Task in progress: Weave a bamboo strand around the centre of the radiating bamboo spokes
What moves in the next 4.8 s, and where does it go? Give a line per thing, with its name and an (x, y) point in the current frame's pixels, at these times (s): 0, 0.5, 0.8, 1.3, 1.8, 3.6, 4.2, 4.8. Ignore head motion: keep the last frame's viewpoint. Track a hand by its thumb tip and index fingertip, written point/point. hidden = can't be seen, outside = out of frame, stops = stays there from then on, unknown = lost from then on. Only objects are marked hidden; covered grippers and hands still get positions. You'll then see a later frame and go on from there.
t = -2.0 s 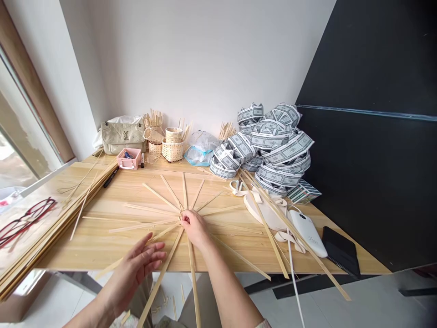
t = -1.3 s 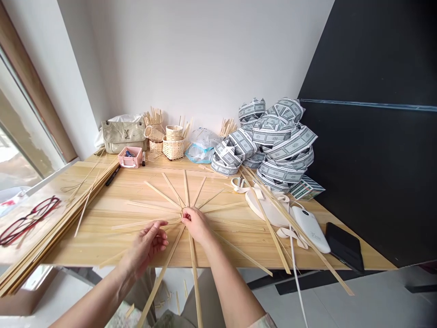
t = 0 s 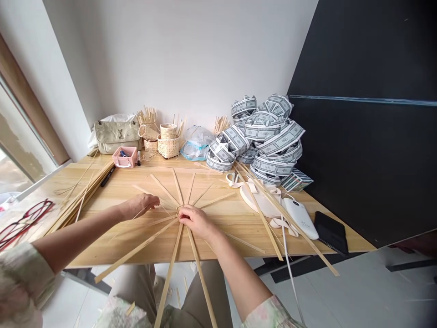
thin bamboo weaving strand: (150, 207) (155, 211) (161, 213) (169, 212) (168, 214) (159, 204) (158, 204) (158, 199)
left hand: (158, 205)/(157, 211) (165, 202)/(161, 211) (172, 207)/(171, 209) (174, 213)/(171, 217) unknown
right hand: (181, 220)/(181, 222) (182, 223)/(181, 222) (183, 222)/(180, 223) (185, 224)/(182, 225) (185, 226)/(183, 222) (186, 216)/(183, 214) (186, 216)/(183, 213) (187, 212)/(182, 211)

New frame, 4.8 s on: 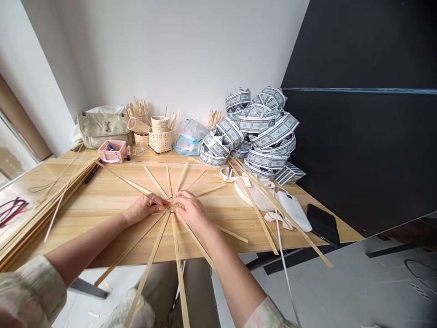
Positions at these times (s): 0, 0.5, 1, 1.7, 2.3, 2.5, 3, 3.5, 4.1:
thin bamboo weaving strand: (147, 194) (146, 191) (150, 193) (155, 185) (149, 182) (144, 184) (151, 185) (150, 194) (148, 205)
left hand: (164, 206)/(163, 209) (164, 206)/(166, 209) (167, 206)/(165, 210) (141, 225)/(148, 221) (155, 258)/(147, 257) (151, 242)/(143, 249) (138, 211)/(152, 224) (154, 233)/(158, 238) (160, 224)/(160, 227)
right hand: (179, 208)/(173, 207) (172, 213)/(169, 214) (168, 214)/(166, 211) (169, 215)/(168, 212) (169, 215)/(168, 211) (169, 215)/(165, 212) (171, 218)/(168, 218) stops

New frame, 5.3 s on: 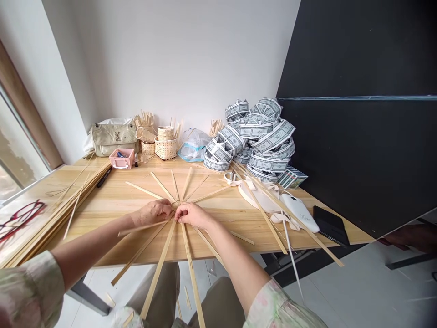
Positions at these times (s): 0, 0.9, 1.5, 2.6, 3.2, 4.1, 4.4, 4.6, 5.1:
thin bamboo weaving strand: (150, 225) (139, 223) (138, 226) (141, 229) (144, 230) (141, 226) (138, 227) (137, 226) (138, 224)
right hand: (179, 222)/(176, 221) (184, 218)/(180, 220) (182, 221)/(177, 217) (183, 221)/(178, 218) (186, 218)/(181, 219) (183, 220)/(180, 218) (178, 220)/(173, 220) (173, 223)/(171, 219) (170, 224)/(171, 220)

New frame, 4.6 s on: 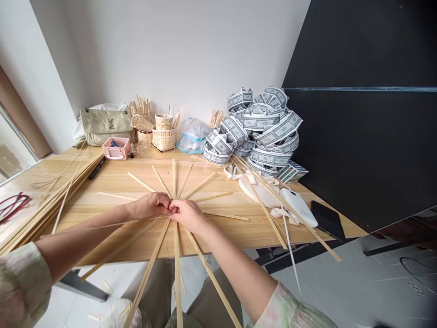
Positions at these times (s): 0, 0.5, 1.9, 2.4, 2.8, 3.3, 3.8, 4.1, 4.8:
thin bamboo weaving strand: (133, 221) (134, 219) (130, 218) (137, 200) (136, 201) (131, 199) (138, 204) (137, 206) (131, 200)
left hand: (172, 211)/(167, 215) (171, 214)/(168, 215) (162, 213)/(161, 216) unknown
right hand: (172, 217)/(169, 214) (168, 219)/(169, 215) (167, 215)/(166, 214) (169, 213)/(168, 213) (169, 213)/(168, 213) (168, 213)/(168, 213) (169, 208)/(167, 210) (169, 209)/(168, 210) (168, 215)/(167, 214)

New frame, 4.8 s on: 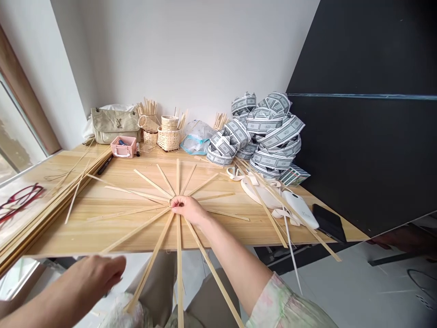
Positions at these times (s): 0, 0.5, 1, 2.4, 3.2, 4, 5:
thin bamboo weaving strand: (138, 194) (138, 195) (140, 192) (144, 218) (137, 212) (148, 203) (163, 207)
left hand: (124, 273)/(113, 285) (148, 242)/(161, 242) (157, 215)/(160, 210) (157, 216)/(161, 218) (144, 212)/(159, 207) unknown
right hand: (172, 209)/(172, 208) (174, 212)/(173, 210) (176, 215)/(175, 213) (174, 213)/(174, 212) (184, 217)/(176, 214) (174, 214)/(175, 217) (177, 216)/(179, 218)

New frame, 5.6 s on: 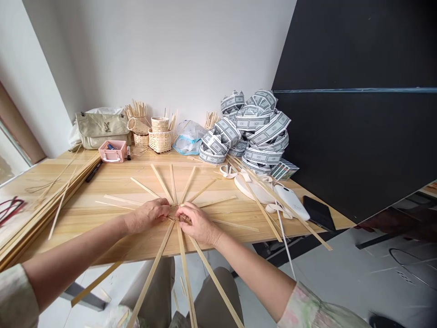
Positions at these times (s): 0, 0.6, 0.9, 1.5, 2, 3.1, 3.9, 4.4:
thin bamboo weaving strand: (137, 209) (137, 212) (133, 212) (132, 213) (134, 214) (149, 228) (139, 220) (148, 248)
left hand: (165, 214)/(163, 221) (164, 215)/(165, 222) (164, 215)/(164, 222) (162, 215)/(162, 221) (162, 217)/(160, 224) (142, 228)/(158, 228) (165, 213)/(176, 217) (165, 228)/(178, 220)
right hand: (184, 222)/(177, 219) (185, 222)/(180, 219) (185, 221)/(180, 218) (179, 216)/(175, 220) (174, 220)/(172, 221) (175, 222)/(168, 223) (168, 229)/(170, 226) (170, 225)/(164, 227)

